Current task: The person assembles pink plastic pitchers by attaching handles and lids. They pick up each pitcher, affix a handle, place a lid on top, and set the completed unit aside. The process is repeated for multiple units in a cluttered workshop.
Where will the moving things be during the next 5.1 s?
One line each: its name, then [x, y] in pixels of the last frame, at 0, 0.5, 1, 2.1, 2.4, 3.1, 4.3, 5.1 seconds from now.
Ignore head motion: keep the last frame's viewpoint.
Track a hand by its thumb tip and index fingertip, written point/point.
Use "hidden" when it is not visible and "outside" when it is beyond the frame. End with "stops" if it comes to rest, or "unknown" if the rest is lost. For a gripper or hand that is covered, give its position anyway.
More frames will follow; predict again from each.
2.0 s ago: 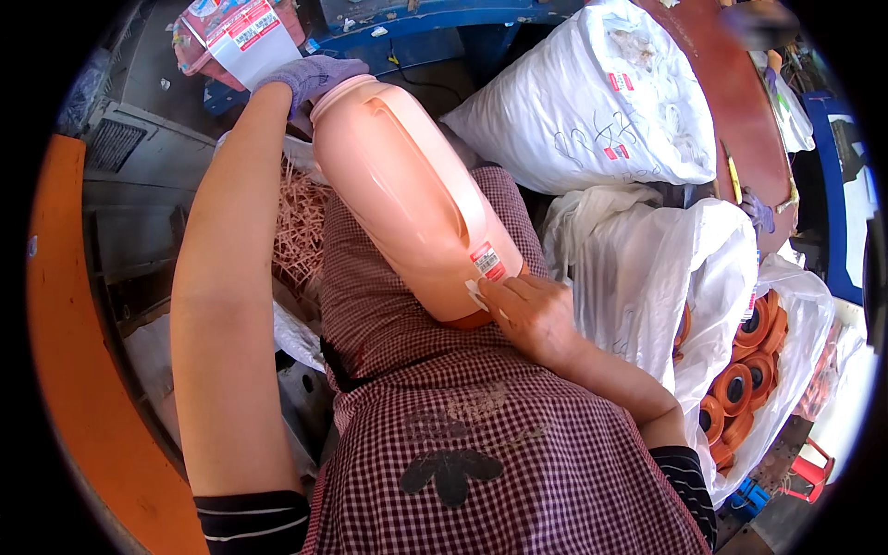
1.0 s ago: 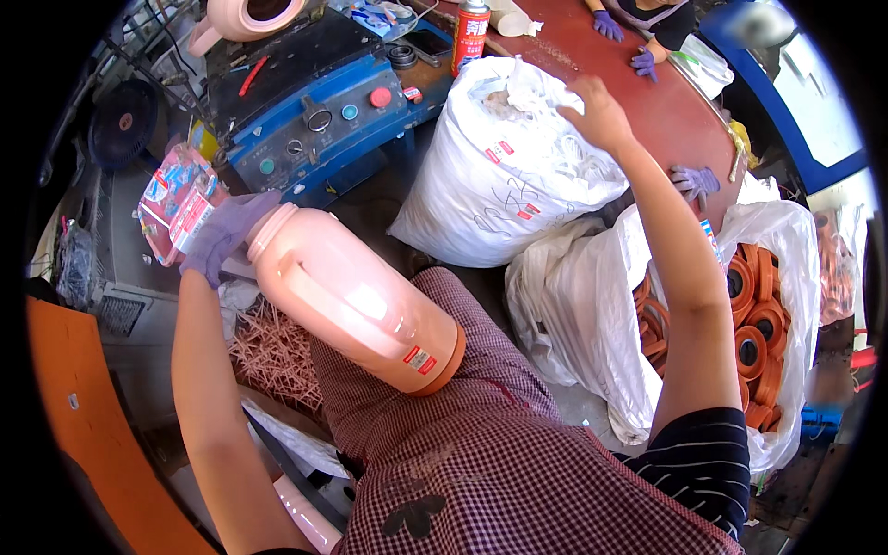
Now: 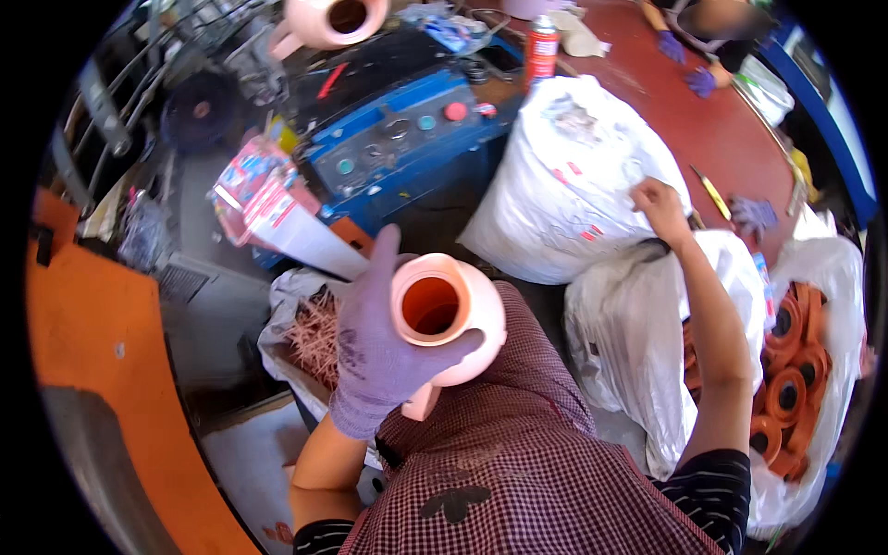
pink pitcher with orange base: [448, 319] [427, 333] [437, 334] [393, 362] [414, 367] [496, 361] [711, 76] hidden
orange U-shaped handle: hidden hidden [693, 301] [413, 164] [382, 222] [448, 204] hidden hidden
left hand: [470, 333]/[387, 234] [377, 308]/[335, 238] [383, 327]/[326, 232] [393, 399]/[311, 310] [434, 412]/[360, 319] [424, 285]/[447, 294] [368, 280]/[369, 272] [340, 451]/[344, 454]
right hand: [631, 193]/[635, 195] [690, 210]/[687, 212] [695, 312]/[701, 305] [474, 233]/[464, 270] [428, 259]/[414, 279] [541, 252]/[544, 289] [718, 100]/[723, 114] [576, 180]/[538, 128]

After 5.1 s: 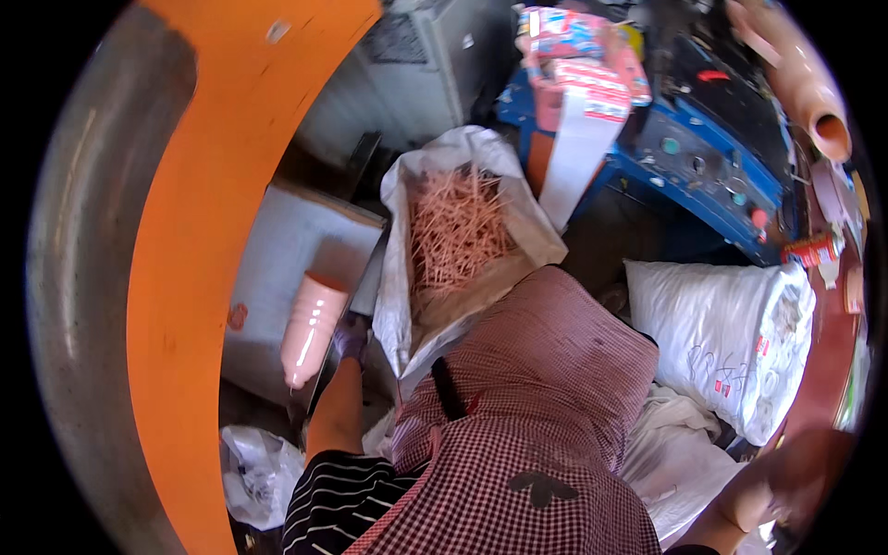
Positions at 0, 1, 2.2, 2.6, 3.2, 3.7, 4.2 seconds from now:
pink pitcher shell without base: [312, 329] [300, 346] [353, 259] [575, 206] [425, 188] [454, 246] [660, 325]
left hand: [359, 317]/[357, 320] [282, 340]/[277, 352] [343, 292]/[324, 270] [404, 195]/[408, 178] [440, 219]/[455, 213] [366, 227]/[375, 220] [509, 328]/[522, 295]
right hand: [817, 420]/[836, 387] [437, 483]/[404, 434] [636, 266]/[631, 262] [686, 322]/[678, 320] [659, 346]/[650, 344] [643, 276]/[639, 271] [602, 163]/[603, 156]

